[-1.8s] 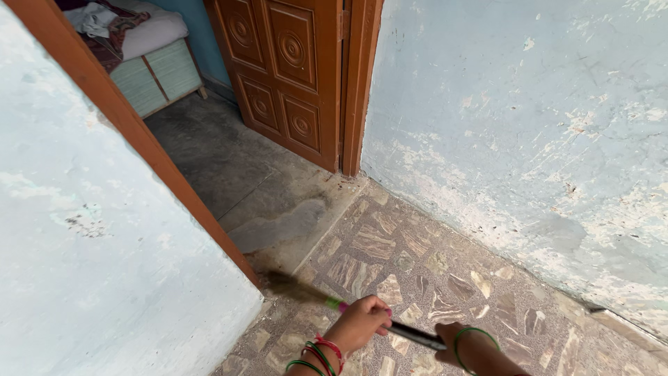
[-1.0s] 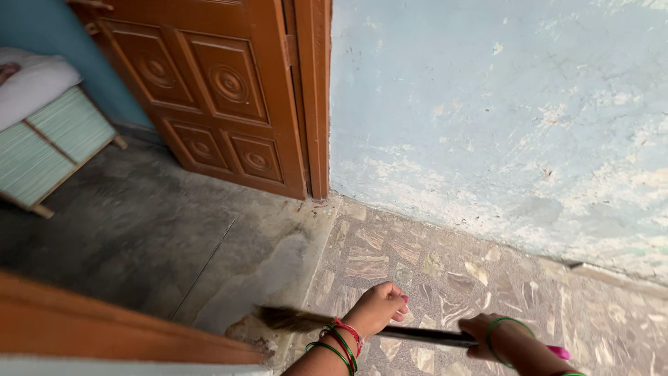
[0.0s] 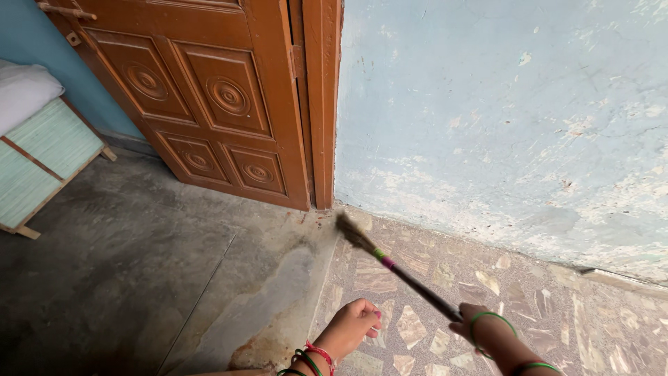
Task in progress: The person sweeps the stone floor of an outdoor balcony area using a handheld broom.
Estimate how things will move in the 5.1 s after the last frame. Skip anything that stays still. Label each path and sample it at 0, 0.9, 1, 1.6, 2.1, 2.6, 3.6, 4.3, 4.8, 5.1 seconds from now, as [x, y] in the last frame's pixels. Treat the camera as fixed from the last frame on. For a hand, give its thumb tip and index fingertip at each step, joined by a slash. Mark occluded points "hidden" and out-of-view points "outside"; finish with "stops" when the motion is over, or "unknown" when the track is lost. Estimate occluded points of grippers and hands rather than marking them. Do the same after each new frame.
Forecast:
grass broom with black and pink handle: [406, 278] [405, 272] [405, 270] [440, 271] [468, 325] [430, 272] [372, 278] [392, 291] [451, 317] [442, 321]
left hand: [378, 314]/[377, 318] [373, 297]/[373, 301] [376, 298]/[376, 303] [394, 311]/[394, 315] [414, 321]/[412, 327] [385, 310]/[388, 314] [378, 310]/[377, 315] [383, 316]/[383, 322] [395, 322]/[393, 329] [419, 337]/[420, 342]
right hand: [450, 329]/[458, 326] [451, 321]/[455, 323] [443, 314]/[447, 316] [515, 327]/[514, 310] [544, 317]/[541, 308] [478, 321]/[489, 323] [388, 316]/[388, 317] [396, 326]/[397, 329] [442, 341]/[443, 347] [440, 355]/[444, 358]

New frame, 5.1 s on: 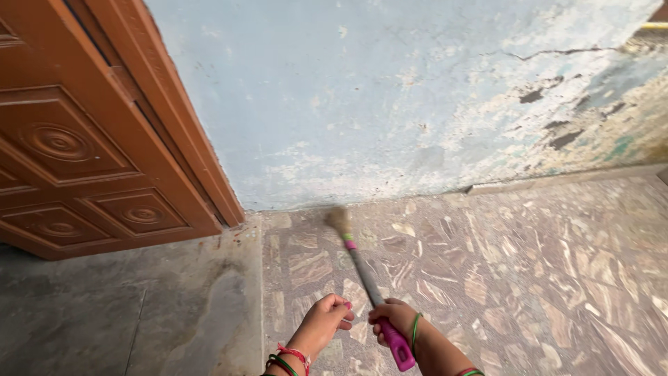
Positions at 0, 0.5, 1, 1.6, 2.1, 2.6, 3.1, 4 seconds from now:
grass broom with black and pink handle: [366, 280] [404, 308] [410, 333] [465, 354] outside [471, 365] outside [427, 356]
left hand: [347, 305]/[351, 308] [369, 327]/[372, 331] [393, 355]/[392, 359] outside outside [387, 359]/[386, 359] [415, 365]/[415, 367] [393, 287]/[391, 292]
right hand: [373, 310]/[378, 311] [410, 343]/[413, 351] [427, 373]/[427, 370] outside outside outside outside outside

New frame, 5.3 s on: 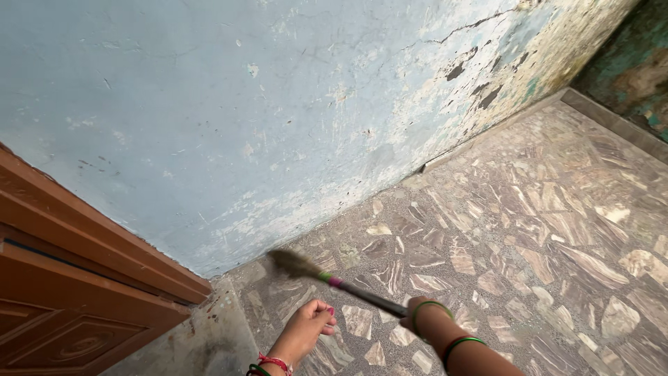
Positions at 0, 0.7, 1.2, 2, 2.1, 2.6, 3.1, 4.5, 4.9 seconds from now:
grass broom with black and pink handle: [355, 291] [436, 308] [459, 329] outside [534, 374] [455, 374] outside [457, 373] [504, 356]
left hand: [329, 312]/[332, 316] [408, 313]/[406, 319] [392, 314]/[390, 315] [481, 361]/[479, 363] [484, 369]/[478, 370] [489, 374]/outside [481, 349]/[477, 356] [445, 304]/[441, 309] [413, 280]/[411, 286]
right hand: [403, 325]/[414, 325] [480, 373]/[491, 373] outside outside outside outside outside outside outside

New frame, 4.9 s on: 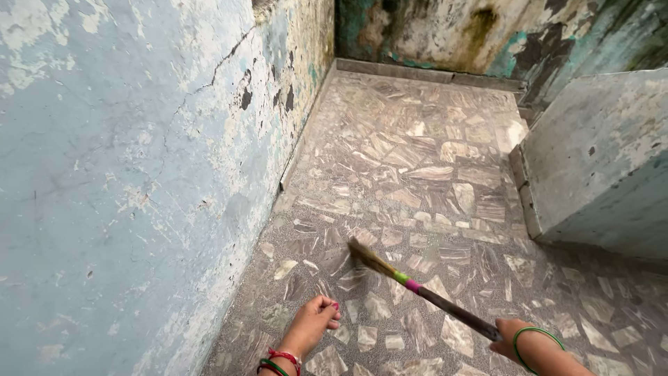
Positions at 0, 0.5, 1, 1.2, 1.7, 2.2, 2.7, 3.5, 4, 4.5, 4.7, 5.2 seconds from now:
grass broom with black and pink handle: [430, 297] [349, 327] [410, 292] [385, 293] [329, 349] [394, 278] [354, 327] [316, 256] [301, 246] [293, 243] [296, 237] [302, 238]
left hand: [335, 307]/[336, 313] [327, 294]/[328, 300] [331, 295]/[334, 300] [328, 295]/[331, 300] [309, 302]/[311, 308] [323, 295]/[325, 301] [309, 291]/[311, 296] [232, 267]/[237, 272] [227, 278]/[231, 284] [238, 285]/[240, 289] [236, 288]/[237, 292] [231, 278]/[234, 282]
right hand: [492, 350]/[501, 341] [428, 337]/[427, 335] [477, 332]/[476, 327] [465, 328]/[461, 325] [426, 333]/[427, 332] [464, 314]/[466, 304] [392, 317]/[385, 304] [352, 293]/[364, 290] [315, 272]/[321, 279] [306, 268]/[312, 270] [304, 276]/[313, 273] [306, 268]/[316, 261]

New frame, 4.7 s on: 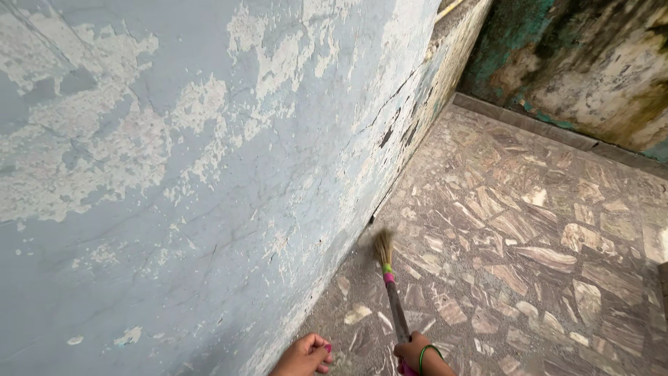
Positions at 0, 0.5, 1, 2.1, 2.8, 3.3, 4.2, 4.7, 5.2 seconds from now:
grass broom with black and pink handle: [395, 299] [403, 304] [390, 321] [427, 348] outside outside outside outside outside
left hand: [329, 348]/[327, 350] [333, 343]/[334, 347] [357, 339]/[358, 346] [386, 354]/[385, 359] outside outside outside outside outside
right hand: [397, 350]/[405, 348] [403, 344]/[414, 338] outside/[403, 372] outside outside outside outside outside unknown

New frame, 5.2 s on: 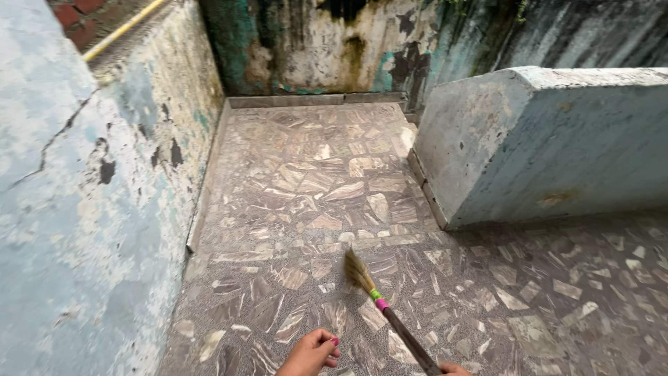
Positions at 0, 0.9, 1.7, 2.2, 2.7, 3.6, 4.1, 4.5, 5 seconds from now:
grass broom with black and pink handle: [428, 323] [405, 297] [410, 330] [388, 338] [364, 345] [265, 341] [293, 338] [305, 330] [343, 345]
left hand: [336, 341]/[336, 344] [300, 292]/[302, 296] [328, 305]/[329, 310] [332, 331]/[331, 333] [293, 338]/[293, 340] [219, 335]/[224, 339] [217, 332]/[221, 337] [223, 334]/[226, 339] [233, 325]/[238, 332]

